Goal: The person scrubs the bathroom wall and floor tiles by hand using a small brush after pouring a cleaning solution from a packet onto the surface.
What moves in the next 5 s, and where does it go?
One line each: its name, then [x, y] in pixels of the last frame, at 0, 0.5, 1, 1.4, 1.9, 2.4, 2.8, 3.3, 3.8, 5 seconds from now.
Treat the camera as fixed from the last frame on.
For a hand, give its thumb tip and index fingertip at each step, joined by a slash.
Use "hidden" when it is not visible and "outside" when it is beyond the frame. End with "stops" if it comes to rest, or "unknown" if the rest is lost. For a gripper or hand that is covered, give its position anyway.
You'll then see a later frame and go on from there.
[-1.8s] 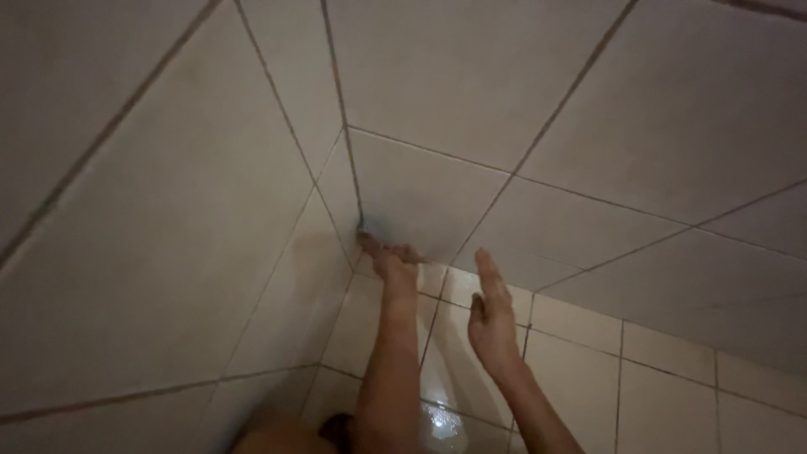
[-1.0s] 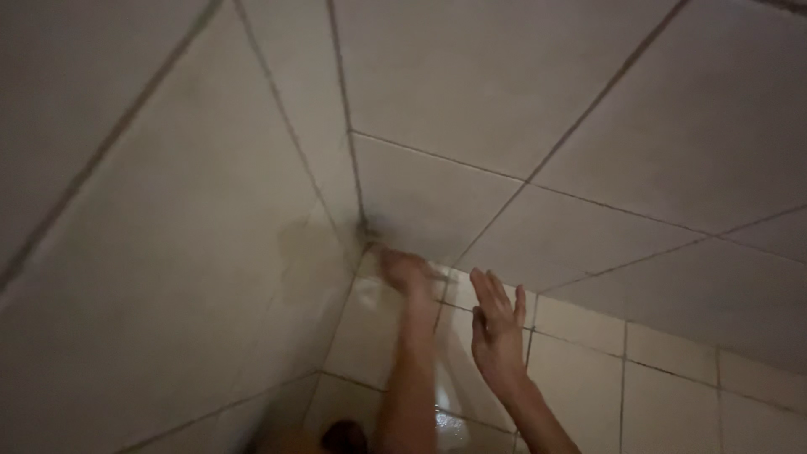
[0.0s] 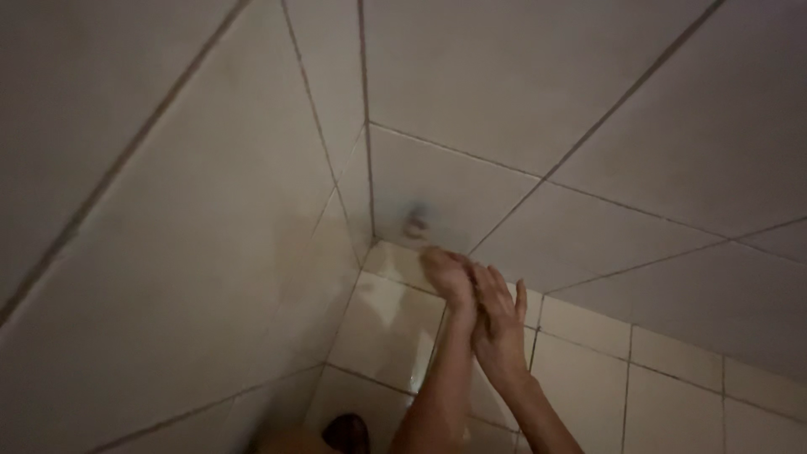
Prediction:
scrub brush with blue bristles: [420, 237] [443, 254] [402, 250] [429, 255] [395, 255] [394, 255] [403, 259] [428, 271] [413, 261] [423, 248]
left hand: [424, 244]/[442, 250] [442, 261]/[458, 267] [397, 250]/[416, 254] [465, 256]/[446, 257] [391, 252]/[407, 247] [402, 262]/[422, 262] [405, 262]/[422, 262] [435, 266]/[450, 268] [430, 263]/[439, 262] [454, 261]/[455, 263]
right hand: [481, 307]/[478, 267] [501, 314]/[490, 268] [485, 323]/[460, 281] [489, 324]/[467, 286] [493, 329]/[471, 287] [516, 334]/[496, 290] [520, 332]/[500, 292] [508, 331]/[497, 289] [504, 332]/[495, 290] [509, 337]/[497, 294]

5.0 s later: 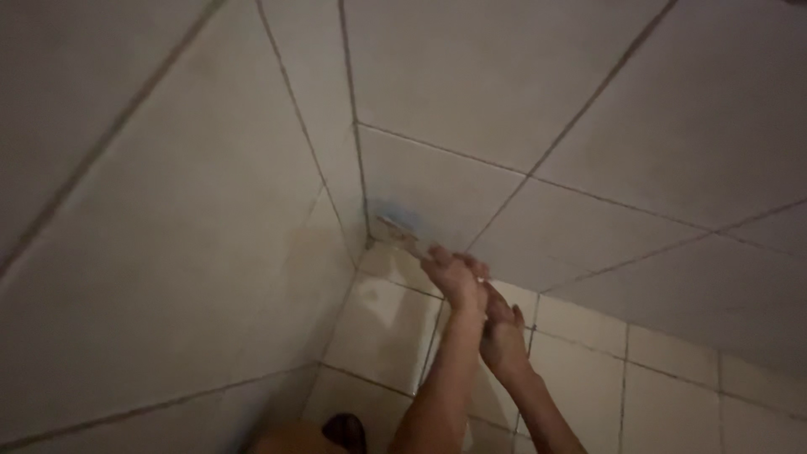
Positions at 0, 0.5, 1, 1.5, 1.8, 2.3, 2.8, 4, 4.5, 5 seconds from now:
scrub brush with blue bristles: [409, 240] [368, 236] [423, 255] [427, 260] [428, 253] [438, 258] [436, 259] [544, 299] [528, 293] [479, 286]
left hand: [440, 251]/[441, 254] [395, 249]/[397, 247] [434, 276]/[419, 279] [425, 277]/[421, 259] [412, 271]/[410, 266] [431, 286]/[422, 270] [415, 277]/[409, 268] [513, 319]/[529, 305] [502, 310]/[515, 304] [458, 292]/[477, 287]
right hand: [494, 327]/[483, 285] [511, 327]/[502, 289] [507, 328]/[506, 296] [492, 337]/[492, 304] [497, 345]/[494, 312] [494, 345]/[485, 307] [489, 344]/[480, 306] [488, 338]/[513, 314] [497, 342]/[520, 314] [510, 348]/[540, 320]

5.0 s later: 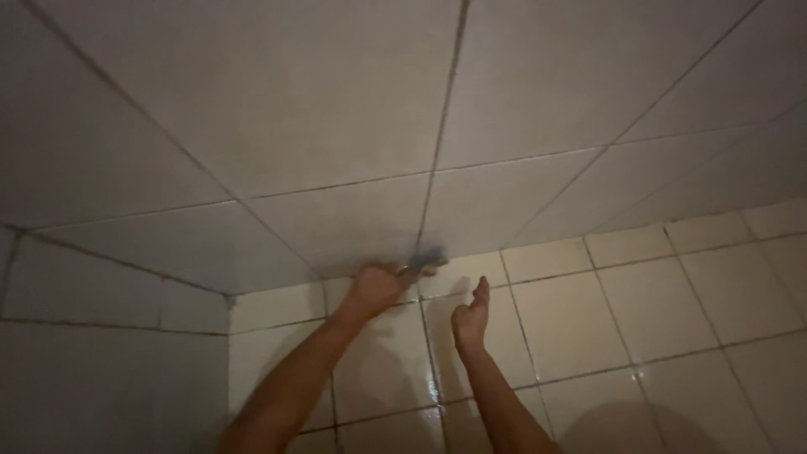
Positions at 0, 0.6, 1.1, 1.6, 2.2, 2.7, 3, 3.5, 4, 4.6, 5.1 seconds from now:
scrub brush with blue bristles: [417, 267] [454, 261] [471, 252] [420, 256] [382, 251] [375, 270] [275, 268] [261, 285] [242, 272] [258, 326] [289, 306]
left hand: [400, 280]/[415, 269] [440, 278]/[447, 267] [449, 272]/[458, 260] [398, 277]/[412, 270] [361, 276]/[360, 268] [362, 285]/[377, 270] [281, 249]/[278, 235] [300, 278]/[296, 263] [279, 269]/[271, 249] [290, 328]/[284, 302] [299, 310]/[283, 300]
right hand: [466, 312]/[485, 278] [466, 313]/[490, 286] [466, 309]/[489, 280] [457, 304]/[474, 274] [457, 306]/[447, 270] [464, 305]/[456, 265] [384, 339]/[368, 304] [386, 348]/[369, 311] [384, 353]/[368, 315] [373, 359]/[352, 322] [370, 366]/[352, 331]

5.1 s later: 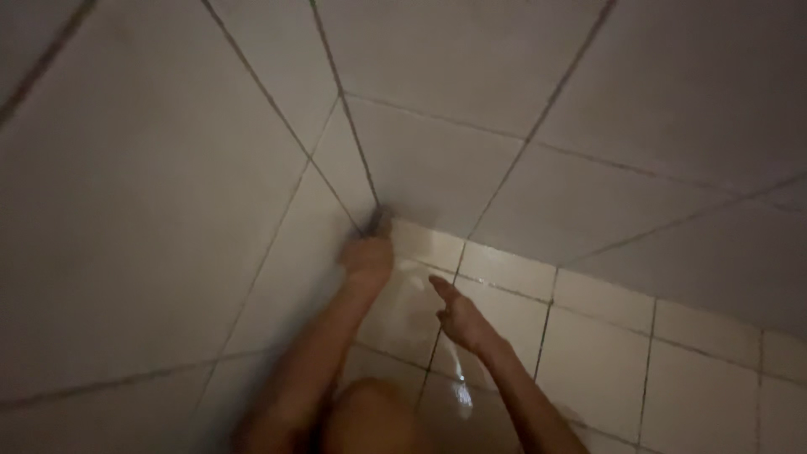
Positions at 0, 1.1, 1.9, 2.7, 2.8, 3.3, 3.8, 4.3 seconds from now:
left hand: [387, 239]/[374, 223] [386, 263]/[380, 259] [380, 245]/[373, 228] [397, 256]/[388, 246] [397, 258]/[388, 247] [390, 244]/[378, 227] [383, 251]/[370, 240] [377, 243]/[373, 247]

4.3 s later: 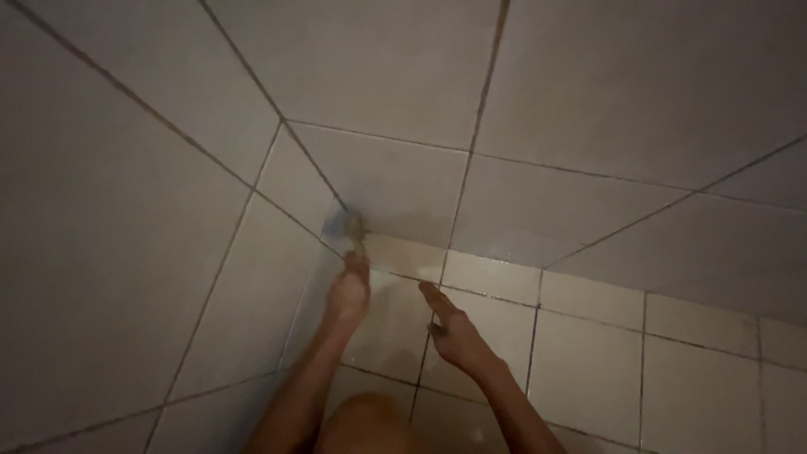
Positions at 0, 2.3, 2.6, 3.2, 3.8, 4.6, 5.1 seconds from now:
scrub brush with blue bristles: [353, 236] [359, 249] [349, 229] [348, 219] [334, 184] [300, 192] [322, 220]
left hand: [361, 258]/[360, 262] [351, 268]/[351, 254] [359, 267]/[346, 254] [359, 255]/[352, 255] [355, 236]/[344, 230] [324, 259]/[319, 261] [337, 265]/[330, 260]
right hand: [434, 325]/[423, 281] [435, 329]/[419, 288] [436, 330]/[420, 288] [437, 329]/[420, 286] [413, 321]/[399, 269] stops

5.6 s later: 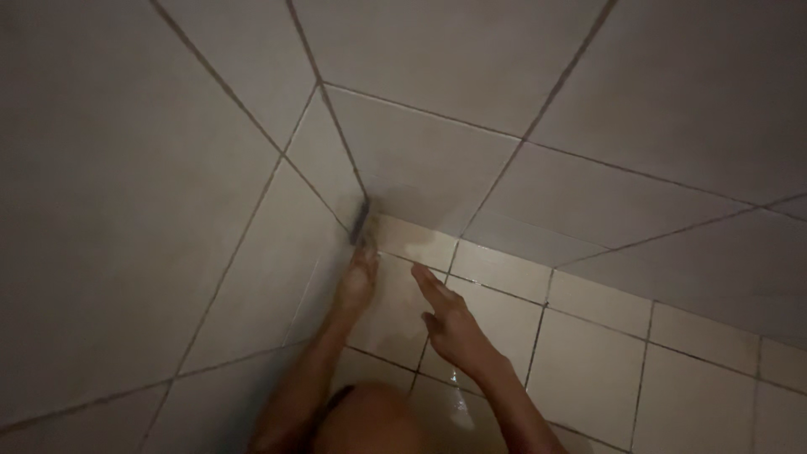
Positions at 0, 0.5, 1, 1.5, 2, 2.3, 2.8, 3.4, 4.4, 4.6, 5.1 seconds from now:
scrub brush with blue bristles: [367, 233] [382, 233] [393, 250] [379, 225] [406, 194] [407, 199] [409, 209] [419, 206] [408, 215] [403, 195] [397, 189]
left hand: [374, 255]/[365, 254] [386, 257]/[373, 251] [397, 252]/[398, 238] [377, 224]/[370, 224] [410, 208]/[422, 199] [421, 211]/[431, 206] [420, 253]/[420, 236] [406, 204]/[431, 199] [415, 215]/[424, 216] [419, 215]/[422, 209] [412, 207]/[413, 208]
right hand: [427, 319]/[415, 267] [431, 321]/[418, 270] [454, 283]/[442, 242] [463, 291]/[443, 254] [492, 294]/[482, 247] [508, 296]/[503, 249] [513, 298]/[508, 252] [517, 303]/[511, 254] [504, 306]/[494, 256] [504, 303]/[491, 257] [508, 300]/[495, 253]

